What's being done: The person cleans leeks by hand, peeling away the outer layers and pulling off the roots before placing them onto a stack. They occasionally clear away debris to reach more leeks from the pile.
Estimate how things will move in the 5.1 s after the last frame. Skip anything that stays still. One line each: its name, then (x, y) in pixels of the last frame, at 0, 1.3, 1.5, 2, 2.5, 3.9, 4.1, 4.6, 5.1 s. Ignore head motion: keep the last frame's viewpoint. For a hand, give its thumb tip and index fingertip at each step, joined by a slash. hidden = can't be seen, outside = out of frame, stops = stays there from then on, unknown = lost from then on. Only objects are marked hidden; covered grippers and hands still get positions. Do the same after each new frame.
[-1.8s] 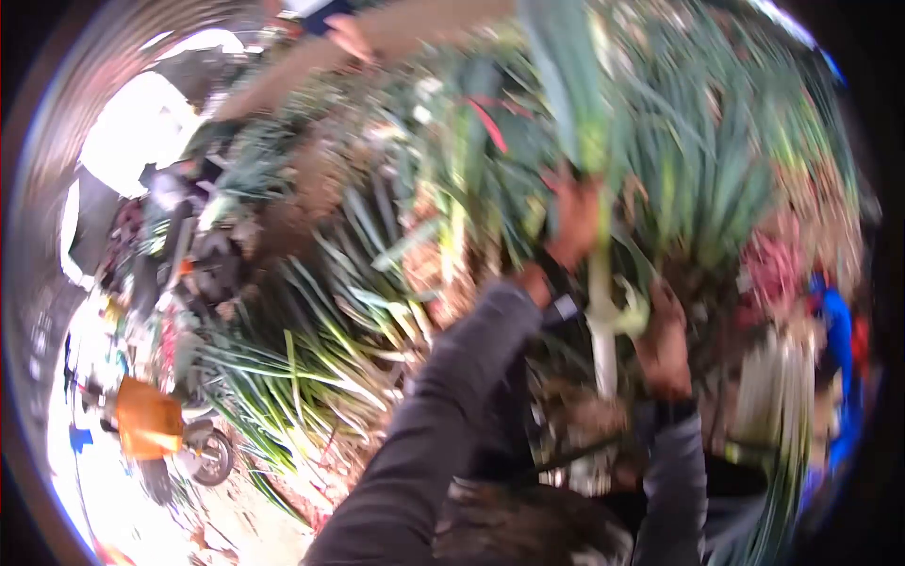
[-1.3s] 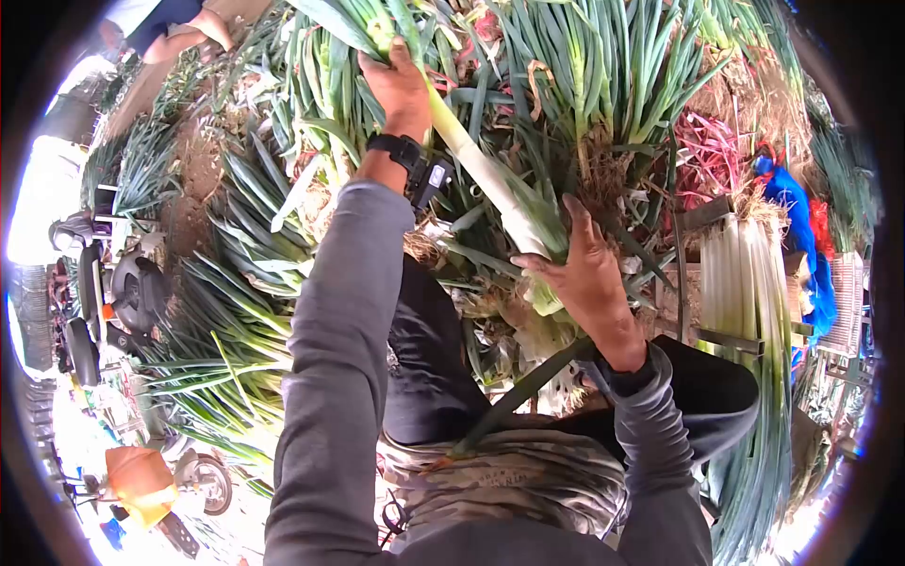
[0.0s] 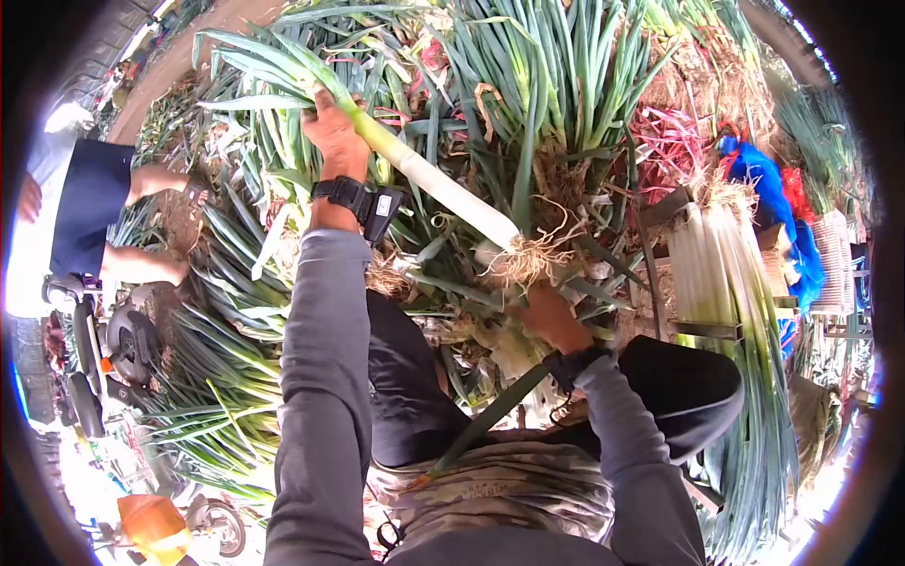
large leek with thick white stalk: (373, 133) (418, 150) (418, 155) (358, 130) (356, 121) (383, 135) (385, 136) (413, 115) (404, 121)
long leek leaf with pale base: hidden hidden hidden hidden hidden (598, 152) (519, 242) hidden hidden
left hand: (316, 80)/(324, 84) (401, 92)/(403, 103) (400, 91)/(400, 102) (305, 90)/(295, 97) (325, 85)/(319, 84) (376, 85)/(369, 79) (367, 75)/(369, 74) (378, 89)/(407, 86) (385, 91)/(398, 78)
right hand: (517, 297)/(532, 280) (559, 407)/(553, 422) (567, 432)/(566, 442) (516, 326)/(508, 310) (505, 248)/(522, 211) (575, 174)/(577, 169) (538, 264)/(548, 252) (454, 189)/(460, 181) (462, 244)/(458, 217)

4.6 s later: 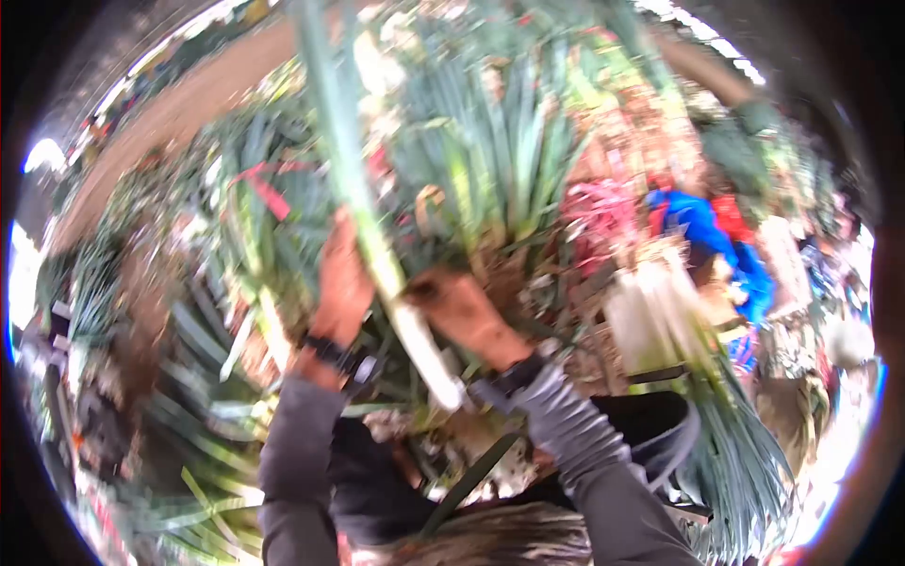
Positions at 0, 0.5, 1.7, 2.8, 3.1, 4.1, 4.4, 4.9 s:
large leek with thick white stalk: (369, 236) (363, 247) (278, 269) (292, 257) (353, 253) (453, 253) (461, 252) (494, 256)
left hand: (339, 214)/(362, 210) (347, 221)/(356, 206) (232, 232)/(236, 227) (253, 239)/(254, 233) (310, 230)/(307, 220) (398, 245)/(407, 229) (399, 246)/(424, 230) (407, 252)/(432, 239)
right hand: (407, 300)/(411, 292) (417, 346)/(413, 325) (424, 374)/(430, 352) (477, 446)/(472, 403) (430, 314)/(420, 293) (480, 252)/(467, 232) (459, 256)/(454, 240) (504, 259)/(482, 237)

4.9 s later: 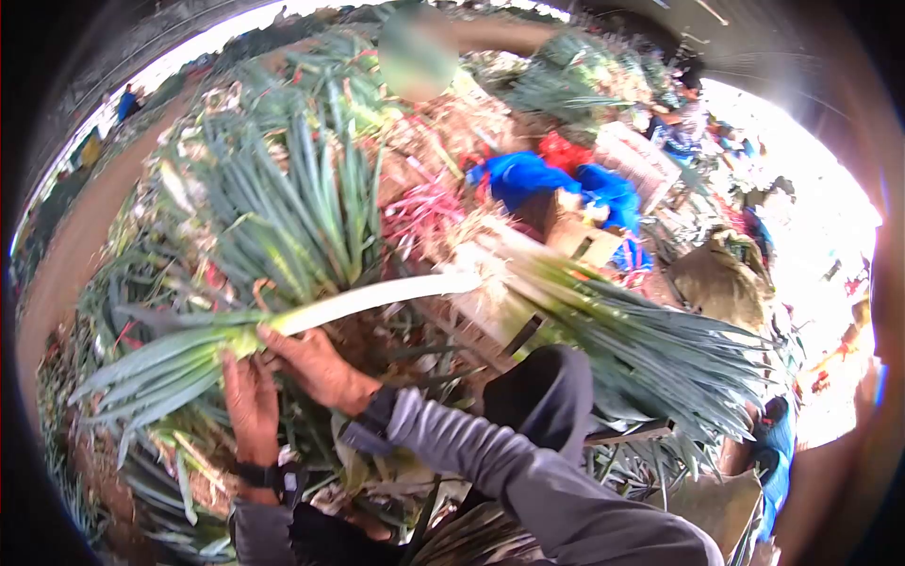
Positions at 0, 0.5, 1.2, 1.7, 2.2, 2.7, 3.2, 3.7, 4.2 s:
large leek with thick white stalk: (279, 327) (234, 334) (295, 300) (543, 149) (634, 250) (608, 322) (602, 316) (593, 322) (592, 319)
left hand: (222, 356)/(239, 336) (199, 360)/(200, 337) (241, 349)/(260, 319) (309, 340)/(318, 333) (383, 313)/(382, 310) (442, 321)/(438, 316) (384, 343)/(386, 347) (389, 356)/(389, 359) (362, 402)/(367, 399)
right hand: (265, 331)/(253, 320) (487, 316)/(429, 317) (285, 313)/(280, 308) (592, 72)/(588, 72) (640, 261)/(635, 244) (615, 331)/(625, 316) (601, 347)/(613, 332) (600, 351)/(613, 328) (596, 342)/(606, 325)

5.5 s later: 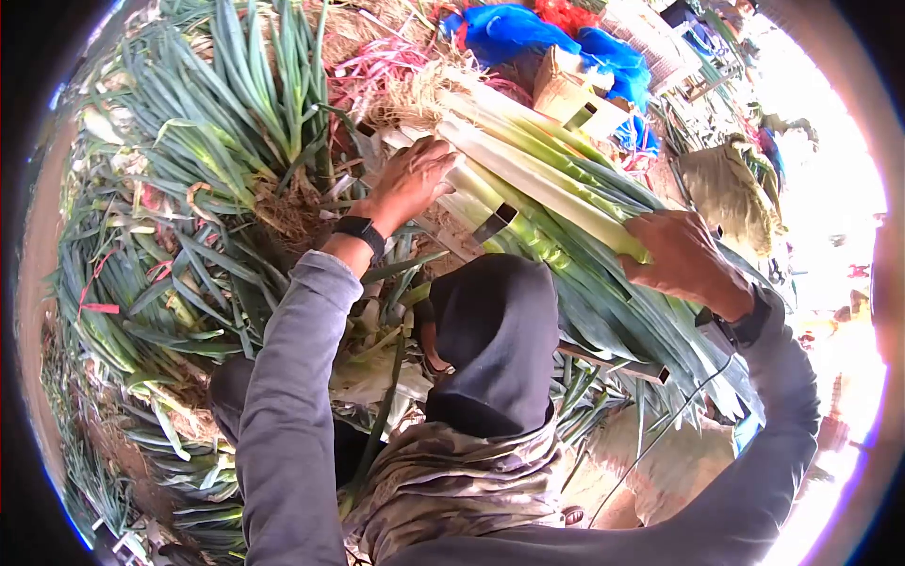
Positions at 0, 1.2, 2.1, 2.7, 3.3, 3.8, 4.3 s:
large leek with thick white stalk: (628, 243) (562, 227) (575, 246) (573, 244) (576, 254) (558, 241) (566, 240)
left hand: (448, 185)/(460, 154) (447, 156)/(448, 120) (441, 157)/(449, 128) (438, 155)/(453, 127) (433, 157)/(442, 130) (422, 156)/(436, 132) (423, 161)/(438, 138)
right hand: (629, 260)/(643, 243) (562, 246)/(574, 225) (644, 366)/(680, 300) (658, 348)/(678, 307) (649, 310)/(657, 267) (570, 265)/(579, 243) (565, 269)/(576, 242)

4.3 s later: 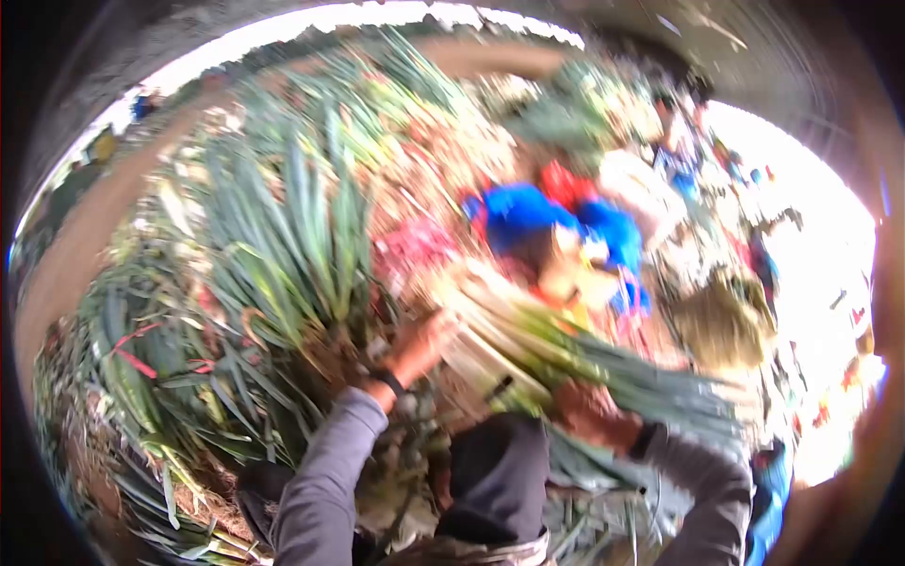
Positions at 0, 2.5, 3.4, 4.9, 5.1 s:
left hand: (449, 339)/(461, 323) (292, 493)/(296, 461) (104, 405)/(111, 400) (241, 490)/(234, 479) (243, 490)/(238, 476)
right hand: (551, 417)/(559, 397) (229, 389)/(250, 333) (195, 514)/(204, 500) (221, 474)/(231, 468) (216, 470)/(227, 467)

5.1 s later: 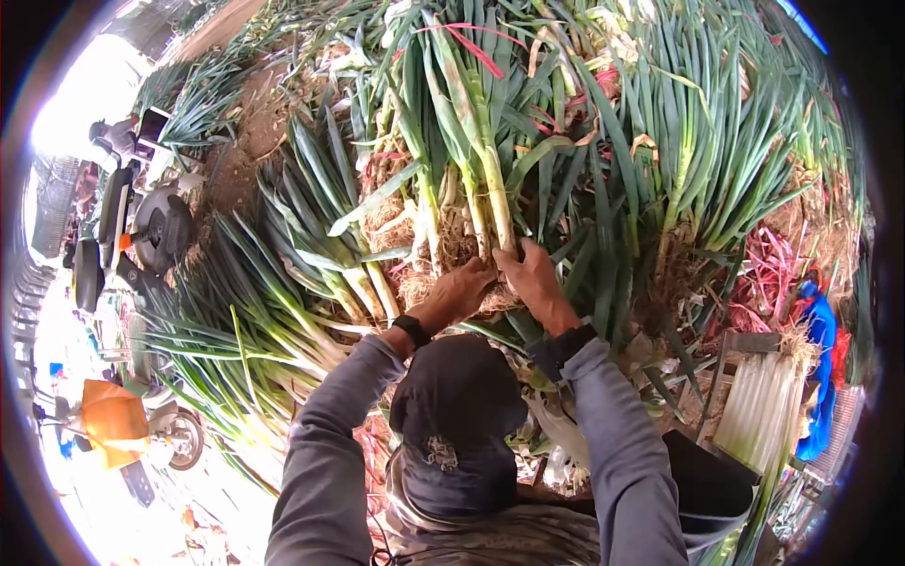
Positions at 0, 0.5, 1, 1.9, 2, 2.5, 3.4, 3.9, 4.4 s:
slender leek with dirty stalk: (491, 163) (563, 195) hidden (653, 203) (601, 169) (616, 208) (572, 206) (654, 235) (668, 213)
narrow outer leek leaf: hidden hidden hidden (739, 217) (654, 235) hidden hidden hidden hidden
left hand: (489, 289)/(500, 270) (487, 295)/(500, 280) (602, 188)/(595, 186) (671, 167)/(670, 150) (615, 128)/(613, 113) (648, 146)/(639, 119) (595, 105)/(595, 100) (602, 84)/(668, 95) (672, 139)/(682, 121)
right hand: (500, 253)/(511, 258) (600, 327)/(599, 338) unknown

